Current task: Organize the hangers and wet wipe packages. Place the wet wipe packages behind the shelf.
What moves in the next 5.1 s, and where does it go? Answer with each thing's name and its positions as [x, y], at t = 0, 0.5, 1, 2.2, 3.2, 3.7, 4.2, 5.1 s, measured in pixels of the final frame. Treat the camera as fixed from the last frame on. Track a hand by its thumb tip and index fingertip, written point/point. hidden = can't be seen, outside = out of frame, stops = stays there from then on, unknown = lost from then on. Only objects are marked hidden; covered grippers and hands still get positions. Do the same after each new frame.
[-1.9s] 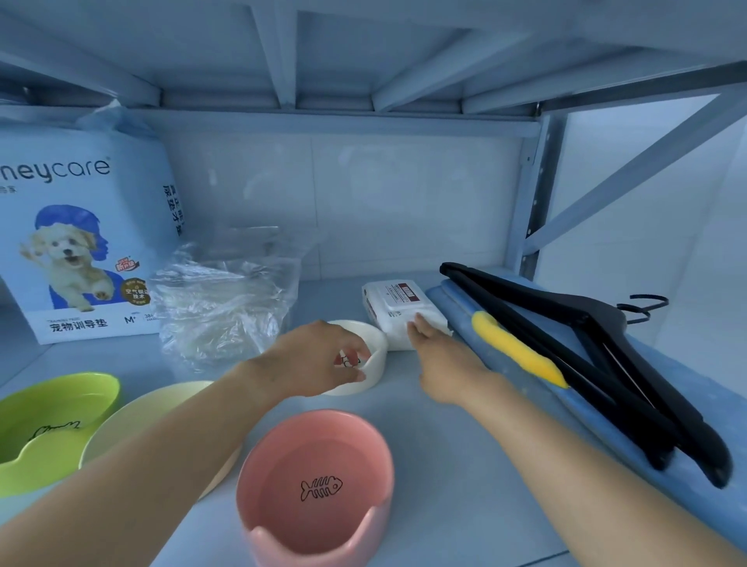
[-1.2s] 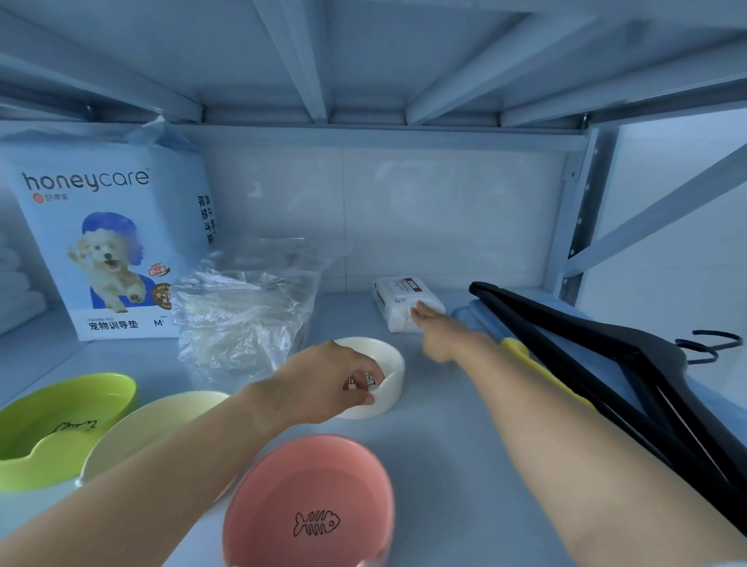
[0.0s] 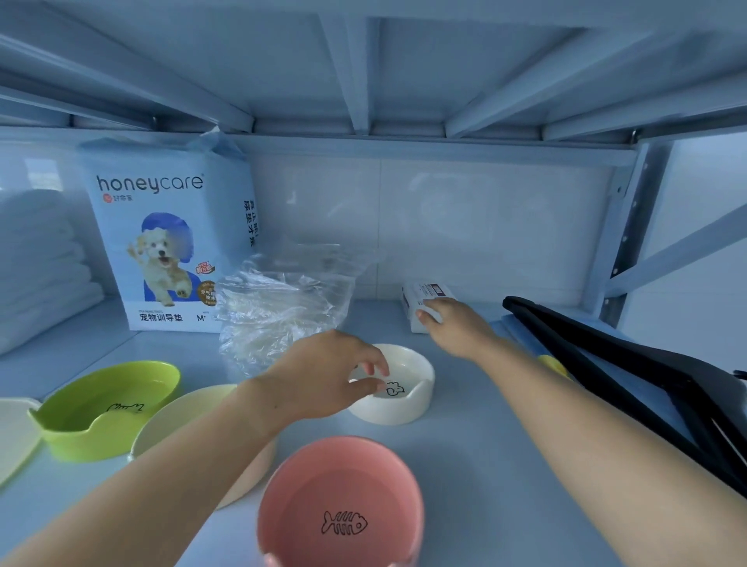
left hand: [385, 379]/[388, 373] [177, 370]/[185, 371] outside outside outside outside outside outside
right hand: [419, 311]/[425, 303] [203, 319]/[215, 299] outside outside outside outside outside outside

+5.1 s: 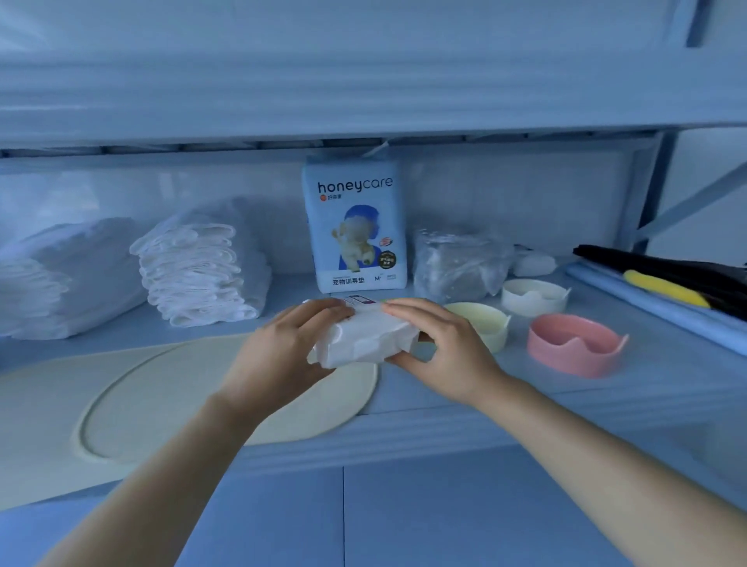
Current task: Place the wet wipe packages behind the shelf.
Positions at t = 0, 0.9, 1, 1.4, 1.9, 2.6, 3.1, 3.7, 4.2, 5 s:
white wet wipe pack: [362, 332] [651, 293] [646, 283] [607, 247] [573, 232] [552, 238] [547, 237] [544, 235] [550, 235] [550, 229]
left hand: [331, 366]/[347, 315] [633, 321]/[648, 266] [636, 313]/[641, 260] [598, 257]/[597, 232] [565, 238]/[561, 219] [526, 265]/[544, 244] [530, 263]/[540, 238] [522, 264]/[533, 240] [531, 265]/[540, 238] [525, 237]/[521, 217]
right hand: [384, 354]/[381, 306] [679, 310]/[671, 278] [666, 299]/[658, 268] [625, 257]/[615, 235] [586, 238]/[576, 222] [564, 253]/[548, 237] [577, 255]/[551, 243] [565, 261]/[544, 235] [579, 261]/[554, 236] [533, 239]/[524, 222]

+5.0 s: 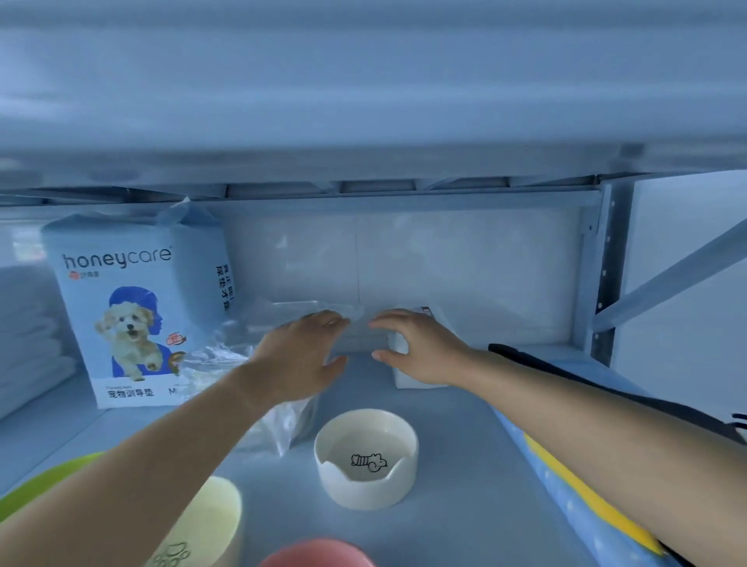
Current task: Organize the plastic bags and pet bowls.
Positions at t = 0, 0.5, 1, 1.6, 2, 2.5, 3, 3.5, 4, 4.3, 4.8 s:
clear plastic bag bundle: [251, 380] [261, 384] [280, 383] [333, 361] [339, 359] [349, 358] stops
white pet bowl: [366, 457] [366, 457] [366, 457] [366, 457] [366, 457] [366, 457] [366, 457] [366, 457] [371, 463] [370, 461] [386, 458]
left hand: [348, 351]/[354, 314] [243, 384]/[252, 353] [263, 379]/[278, 360] [313, 376]/[329, 335] [315, 365]/[339, 330] [329, 362]/[349, 326] [335, 361]/[353, 324] [324, 398]/[338, 340] [331, 463]/[344, 450] [338, 469]/[339, 461] [351, 479]/[364, 458]
right hand: [372, 350]/[367, 319] [262, 381]/[271, 348] [281, 384]/[293, 355] [343, 363]/[348, 339] [349, 368]/[355, 335] [365, 362]/[366, 331] [363, 362]/[370, 331] [363, 363]/[364, 332] [377, 489]/[383, 460] [359, 492]/[362, 472] [388, 488]/[388, 479]

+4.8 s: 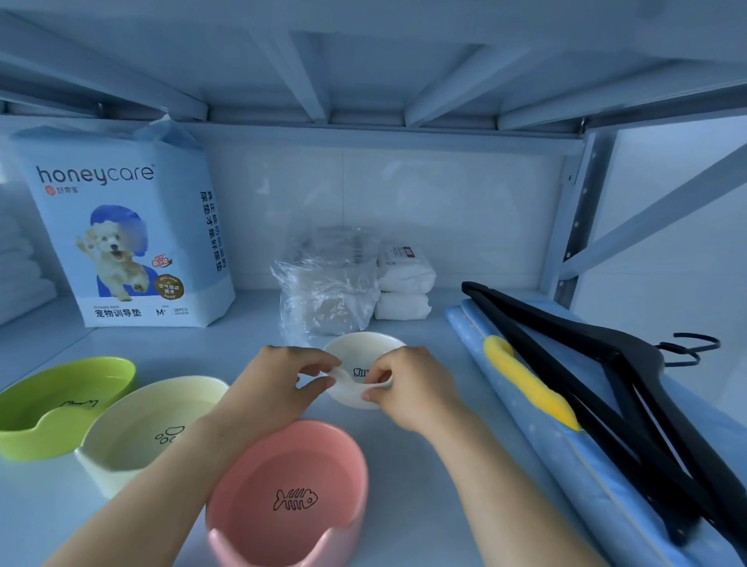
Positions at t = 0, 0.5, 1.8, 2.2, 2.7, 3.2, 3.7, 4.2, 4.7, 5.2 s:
white pet bowl: [363, 369] [380, 363] [392, 358] stops
pink pet bowl: [288, 497] [288, 497] [288, 497] [281, 507] [321, 447] [348, 393] [357, 389] [352, 367] [421, 306] [421, 310]
cream pet bowl: [152, 435] [152, 435] [152, 435] [145, 437] [209, 407] [261, 362] [263, 363] [264, 364] [324, 360] [326, 359]
left hand: [331, 379]/[343, 363] [335, 382]/[344, 376] [173, 461]/[203, 425] [180, 459]/[206, 421] [237, 423]/[262, 395] [287, 377]/[301, 345] [268, 378]/[285, 349] [266, 379]/[282, 366] [329, 368]/[348, 357] [321, 377]/[339, 356]
right hand: [364, 388]/[364, 381] [372, 383]/[375, 375] [202, 488]/[211, 466] outside/[219, 510] [251, 485]/[275, 467] [291, 404]/[318, 404] [332, 426]/[338, 410] [342, 393]/[338, 378] [419, 328]/[426, 326] [420, 328]/[415, 316]

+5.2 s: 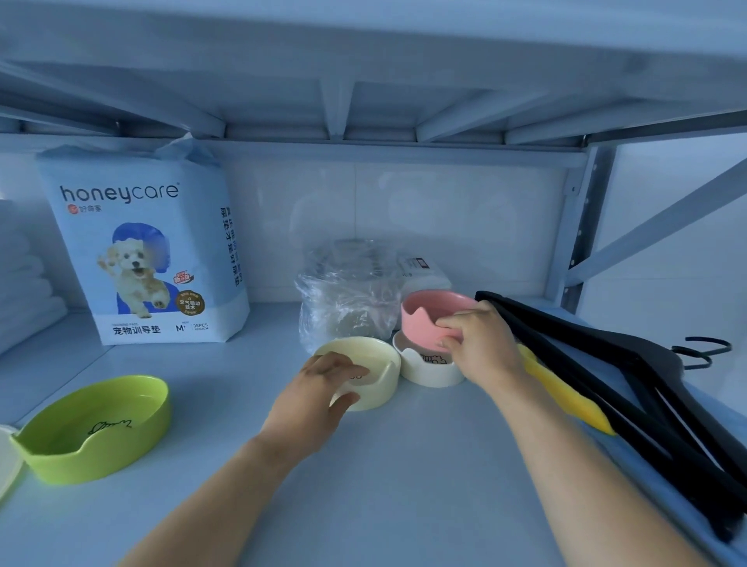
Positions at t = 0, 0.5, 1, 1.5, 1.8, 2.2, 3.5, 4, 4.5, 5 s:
pink pet bowl: [441, 320] [438, 339] [440, 339] [440, 339] [444, 341] [445, 344] [445, 346] [446, 346] stops
cream pet bowl: [357, 372] [358, 373] [358, 372] [357, 372] [355, 373] [355, 373] [357, 370] [357, 371] [350, 386] [350, 386]
left hand: [354, 390]/[369, 368] [348, 390]/[362, 369] [349, 394]/[367, 378] [347, 389]/[365, 380] [346, 390]/[364, 379] [347, 392]/[365, 379] [348, 389]/[362, 376] [349, 394]/[359, 361] [322, 392]/[331, 368] [97, 427]/[111, 398]
right hand: [446, 338]/[441, 327] [444, 357]/[436, 343] [425, 369]/[430, 332] [428, 377]/[431, 332] [436, 384]/[434, 336] [439, 390]/[439, 342] [442, 392]/[445, 346] [435, 384]/[444, 331] [378, 383]/[376, 343] [136, 428]/[138, 376]

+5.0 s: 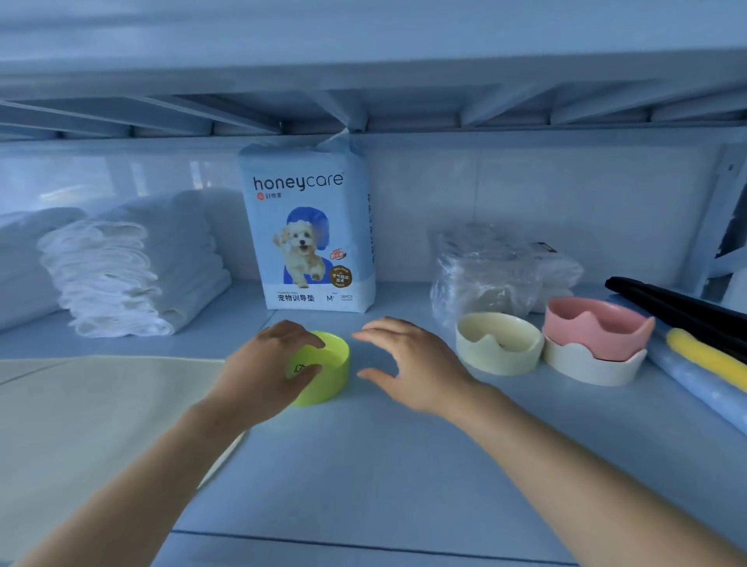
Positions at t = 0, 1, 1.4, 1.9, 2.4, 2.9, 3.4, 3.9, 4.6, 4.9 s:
lime green pet bowl: [309, 367] [427, 304] [498, 310] [507, 308] [509, 306] [504, 324] stops
left hand: [319, 363]/[323, 343] [416, 333]/[427, 317] [485, 326]/[506, 316] [493, 326]/[510, 301] [484, 356]/[471, 321] [491, 365]/[477, 346] [493, 364]/[482, 321] [497, 365]/[476, 311] [329, 315]/[324, 287] [280, 318]/[279, 291]
right hand: [356, 365]/[349, 326] [450, 322]/[449, 309] [523, 328]/[522, 315] [532, 325]/[535, 312] [535, 322]/[533, 311] [531, 340]/[530, 329] [528, 343]/[524, 323] [520, 357]/[515, 327] [367, 314]/[365, 298] [325, 306]/[325, 287]

